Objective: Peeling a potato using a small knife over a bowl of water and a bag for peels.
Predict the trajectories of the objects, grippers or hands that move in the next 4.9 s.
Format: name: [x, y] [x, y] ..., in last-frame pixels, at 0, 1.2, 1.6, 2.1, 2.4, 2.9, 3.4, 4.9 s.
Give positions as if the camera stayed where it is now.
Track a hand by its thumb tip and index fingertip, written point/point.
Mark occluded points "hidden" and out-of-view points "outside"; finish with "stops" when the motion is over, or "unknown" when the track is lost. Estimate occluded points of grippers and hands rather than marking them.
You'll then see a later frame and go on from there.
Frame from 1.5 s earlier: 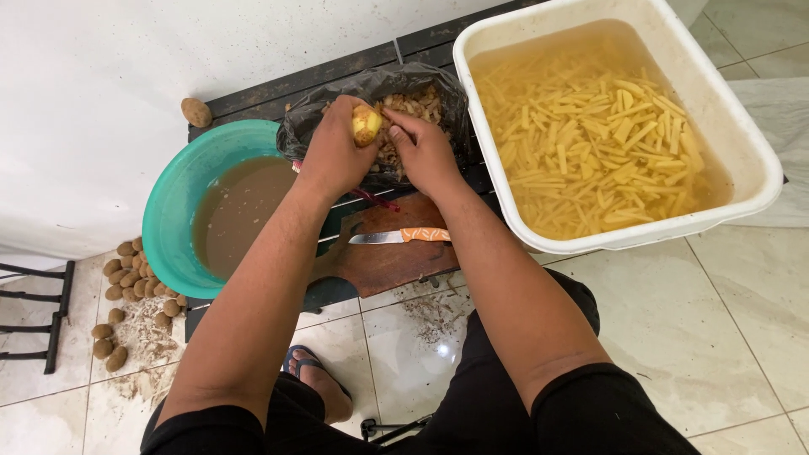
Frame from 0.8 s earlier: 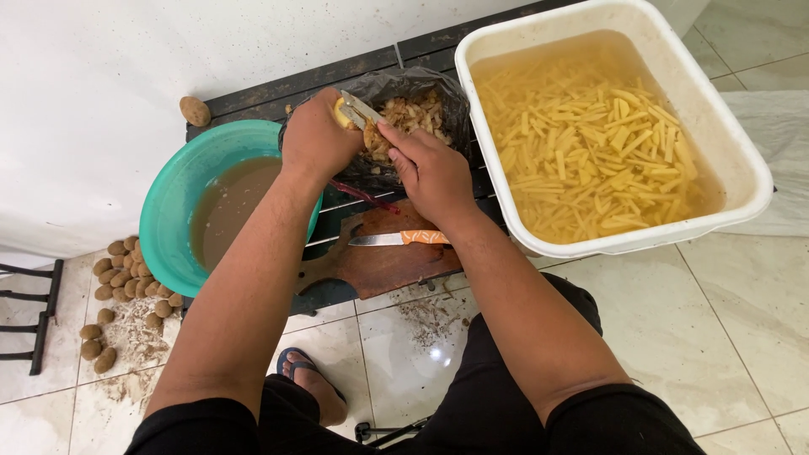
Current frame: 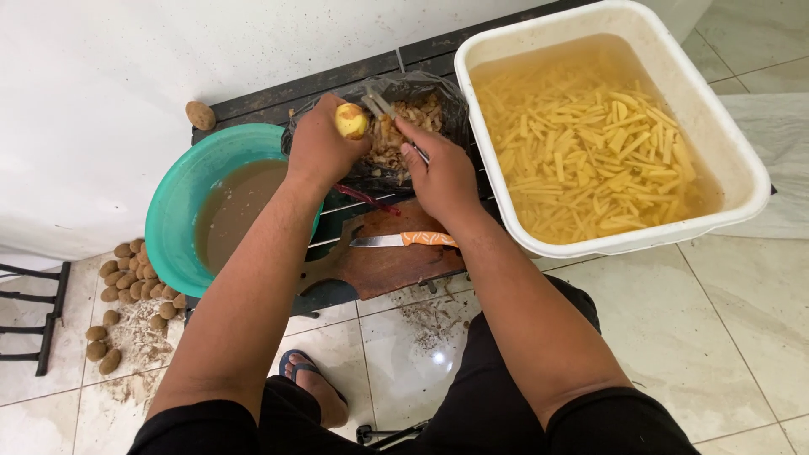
metal peeler: [388, 114] [367, 110] [379, 105] [371, 112] [380, 101] [368, 115] [377, 112] [363, 124]
left hand: [371, 141]/[349, 118] [360, 139]/[354, 109] [360, 138]/[354, 106] [367, 139]/[351, 114] [374, 134]/[359, 105] [360, 126]/[345, 106] [373, 143]/[355, 105] [357, 133]/[340, 100]
right hand: [406, 142]/[396, 115] [391, 140]/[375, 114] [396, 129]/[386, 101] [392, 137]/[379, 112] [397, 124]/[389, 95] [391, 149]/[380, 122] [395, 142]/[386, 113] [392, 155]/[378, 131]

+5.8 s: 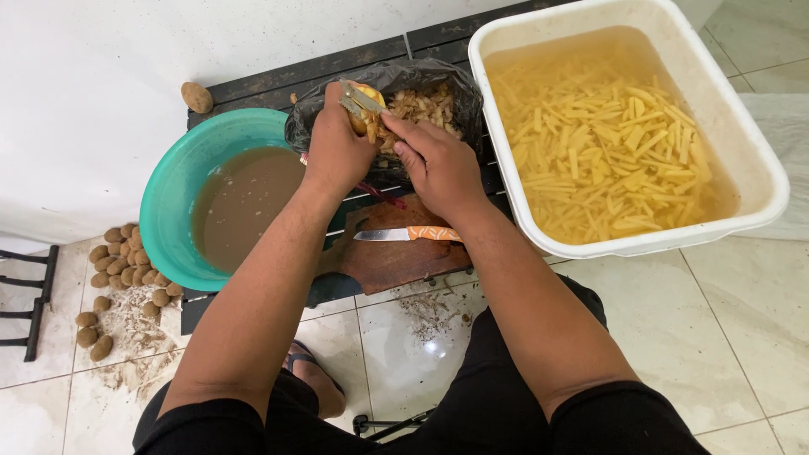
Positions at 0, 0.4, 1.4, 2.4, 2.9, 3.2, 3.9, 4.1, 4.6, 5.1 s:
partly peeled yellow potato: [365, 105] [354, 104] [367, 111] [363, 111] [349, 106] [379, 121] [375, 110] [365, 106] [371, 110] [376, 116]
metal peeler: [372, 106] [397, 84] [403, 85] [400, 87] [374, 111] [394, 97] [411, 108] [391, 108] [412, 103] [398, 99]
left hand: [375, 123]/[361, 101] [382, 122]/[353, 93] [389, 130]/[364, 97] [389, 129]/[364, 97] [360, 128]/[353, 98] [391, 141]/[377, 112] [388, 129]/[372, 97] [378, 127]/[363, 92] [383, 133]/[368, 101] [384, 140]/[371, 107]
right hand: [401, 145]/[386, 115] [413, 130]/[408, 98] [420, 120]/[416, 90] [416, 119]/[412, 90] [401, 149]/[390, 118] [416, 126]/[406, 99] [419, 118]/[415, 102] [409, 129]/[400, 104] [416, 117]/[413, 95] [415, 122]/[409, 101]

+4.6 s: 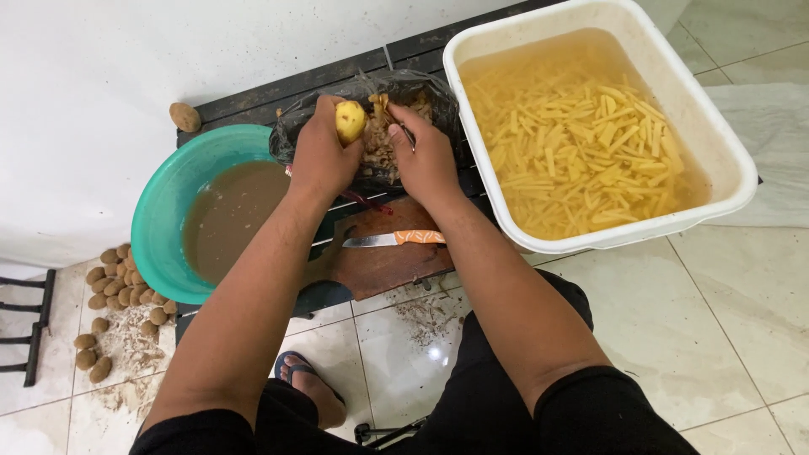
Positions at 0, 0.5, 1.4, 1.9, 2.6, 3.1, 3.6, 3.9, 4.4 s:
metal peeler: [388, 111] [375, 108] [358, 106] [357, 110] [372, 106] [360, 109] [355, 119] [355, 120] [351, 114]
left hand: [362, 142]/[346, 112] [364, 148]/[350, 117] [368, 136]/[342, 106] [358, 126]/[343, 103] [354, 131]/[345, 106] [343, 130]/[336, 105] [340, 131]/[337, 105] [344, 131]/[340, 105] [347, 137]/[344, 112]
right hand: [392, 124]/[389, 104] [393, 130]/[386, 109] [377, 128]/[369, 105] [381, 146]/[374, 120] [389, 137]/[385, 114] [383, 143]/[377, 118] stops

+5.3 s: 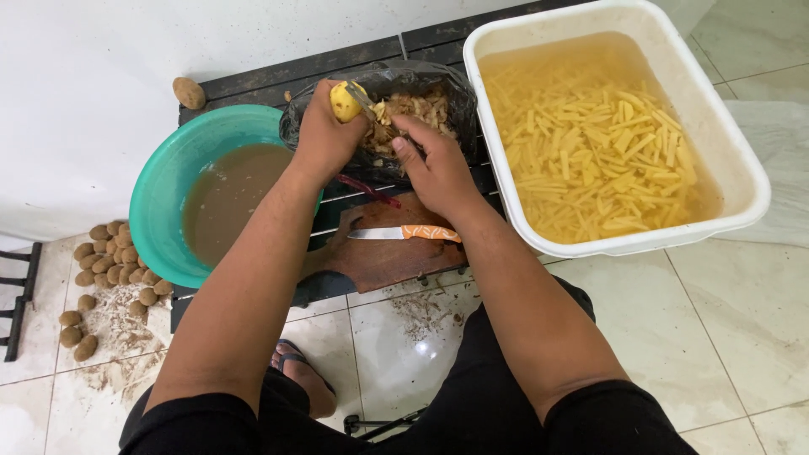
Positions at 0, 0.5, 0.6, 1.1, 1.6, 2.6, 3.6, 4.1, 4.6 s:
partly peeled yellow potato: [346, 101] [357, 105] [351, 107] [386, 162] [389, 157] [358, 106] [352, 102] [352, 99] [358, 97]
metal peeler: [370, 107] [392, 93] [394, 101] [400, 104] [402, 108] [407, 107] [402, 106] [364, 122] [369, 116]
left hand: [365, 117]/[353, 98] [370, 124]/[357, 102] [367, 122]/[354, 96] [375, 177]/[405, 122] [378, 180]/[399, 116] [378, 119]/[362, 96] [349, 126]/[345, 86] [354, 121]/[353, 85] [354, 120]/[356, 84]
right hand: [396, 142]/[392, 116] [405, 123]/[406, 100] [406, 129]/[407, 103] [414, 138]/[410, 105] [418, 142]/[415, 110] [419, 135]/[418, 106] [413, 134]/[412, 107] [393, 155]/[378, 125] [395, 150]/[383, 122]

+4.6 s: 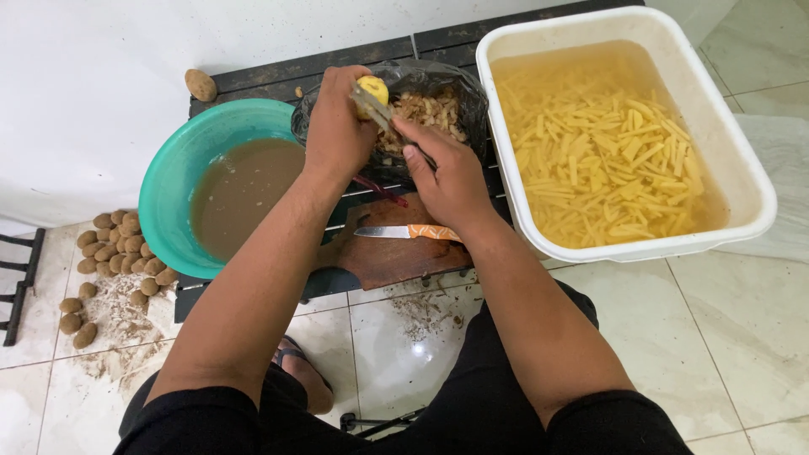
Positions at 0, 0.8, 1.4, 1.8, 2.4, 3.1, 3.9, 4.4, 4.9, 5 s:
partly peeled yellow potato: [370, 95] [364, 99] [356, 105] [356, 110] [358, 110] [347, 113] [346, 108] [370, 124] [355, 103] [360, 112]
metal peeler: [382, 114] [384, 105] [374, 121] [382, 114] [397, 106] [369, 120] [375, 117] [384, 99] [382, 115] [382, 109]
left hand: [366, 118]/[370, 82] [384, 119]/[376, 84] [375, 128]/[363, 74] [374, 133]/[355, 69] [377, 125]/[364, 82] [326, 89]/[355, 106] [325, 85]/[347, 111] [347, 106]/[367, 115] [326, 85]/[342, 107] [334, 91]/[346, 114]
right hand: [407, 148]/[395, 121] [409, 142]/[399, 110] [404, 154]/[391, 125] [409, 148]/[399, 116] [412, 137]/[407, 107] [397, 153]/[383, 122] [404, 154]/[392, 125] [408, 130]/[396, 105] [412, 148]/[397, 122] [411, 144]/[396, 118]

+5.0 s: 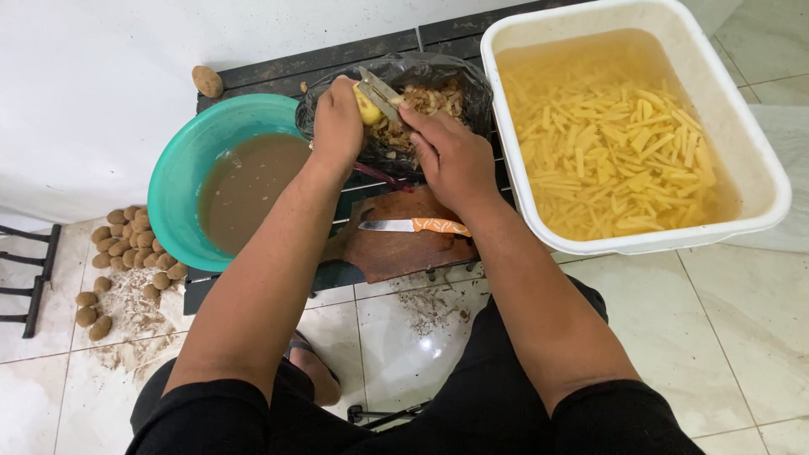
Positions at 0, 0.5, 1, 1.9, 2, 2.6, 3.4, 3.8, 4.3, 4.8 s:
partly peeled yellow potato: [367, 104] [356, 99] [376, 113] [376, 113] [388, 105] [363, 95] [379, 107] [373, 102] [389, 121] [376, 102]
metal peeler: [388, 101] [390, 96] [396, 88] [389, 90] [414, 130] [387, 105] [422, 91] [387, 111] [406, 97] [391, 108]
left hand: [340, 83]/[352, 106] [329, 80]/[332, 104] [350, 88]/[370, 109] [349, 82]/[361, 109] [362, 77]/[378, 104] [380, 117]/[374, 88] [390, 126]/[383, 95] [391, 124]/[384, 109] [409, 136]/[391, 112] [389, 117]/[387, 99]
right hand: [417, 136]/[402, 110] [417, 133]/[406, 105] [419, 123]/[408, 98] [413, 128]/[404, 102] [414, 135]/[405, 114] [417, 141]/[403, 112] [432, 113]/[427, 89] [414, 145]/[402, 116] [425, 119]/[415, 97] [418, 143]/[404, 116]

